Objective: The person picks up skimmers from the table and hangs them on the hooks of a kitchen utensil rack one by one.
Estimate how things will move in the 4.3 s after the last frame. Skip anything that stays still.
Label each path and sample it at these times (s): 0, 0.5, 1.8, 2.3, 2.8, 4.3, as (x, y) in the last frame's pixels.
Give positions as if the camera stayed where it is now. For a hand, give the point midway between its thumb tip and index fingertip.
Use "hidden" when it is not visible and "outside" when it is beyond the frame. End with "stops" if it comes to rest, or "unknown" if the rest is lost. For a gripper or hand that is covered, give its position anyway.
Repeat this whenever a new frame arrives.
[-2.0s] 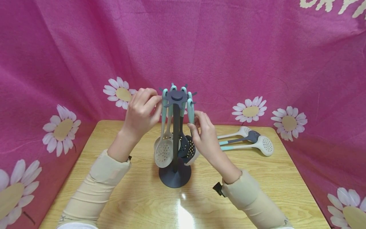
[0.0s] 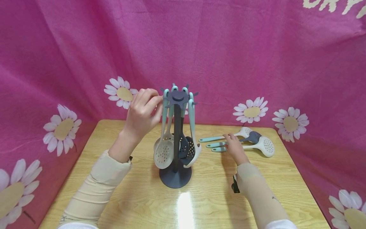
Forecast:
white skimmer with mint handle: (248, 148) (248, 147) (249, 151) (253, 142) (243, 133) (203, 141)
right hand: (224, 138) (228, 148) (231, 151) (240, 138) (233, 125) (201, 129)

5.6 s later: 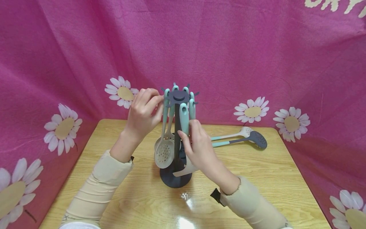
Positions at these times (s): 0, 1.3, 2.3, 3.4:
left hand: (165, 100) (164, 99) (148, 133) (167, 165)
right hand: (185, 129) (185, 130) (207, 147) (189, 174)

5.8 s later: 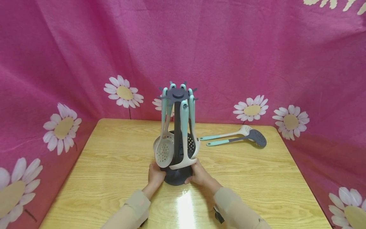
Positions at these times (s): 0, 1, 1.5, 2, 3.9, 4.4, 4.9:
white skimmer with mint handle: (193, 132) (195, 128) (195, 128) (195, 128) (194, 128) (193, 127) (190, 124)
white skimmer with mint handle: (185, 138) (191, 137) (192, 136) (192, 136) (192, 136) (193, 134) (194, 132)

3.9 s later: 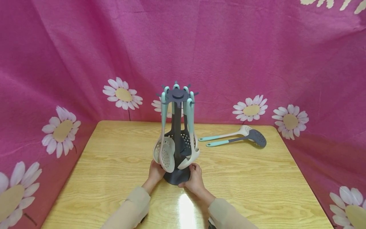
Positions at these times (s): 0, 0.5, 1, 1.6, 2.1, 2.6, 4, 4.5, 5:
white skimmer with mint handle: (193, 128) (192, 127) (189, 125) (186, 124) (185, 122) stops
white skimmer with mint handle: (192, 137) (192, 135) (193, 133) (193, 130) stops
right hand: (186, 172) (186, 170) (187, 168) (186, 164) (188, 164) (188, 164) (186, 168) stops

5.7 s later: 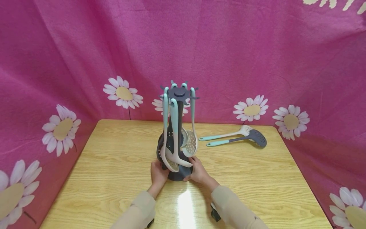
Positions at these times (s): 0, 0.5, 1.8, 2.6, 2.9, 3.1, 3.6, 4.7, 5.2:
right hand: (188, 165) (189, 164) (191, 161) (215, 143) (219, 144) (220, 145) (221, 143) (223, 146) (224, 143)

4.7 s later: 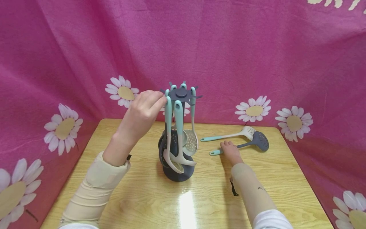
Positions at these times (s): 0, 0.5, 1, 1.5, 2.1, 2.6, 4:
dark gray skimmer with mint handle: (242, 146) (244, 142) (239, 134) (227, 124) (217, 123) (211, 126) (200, 129)
right hand: (224, 147) (226, 143) (225, 128) (221, 112) (212, 108) (206, 110) (197, 113)

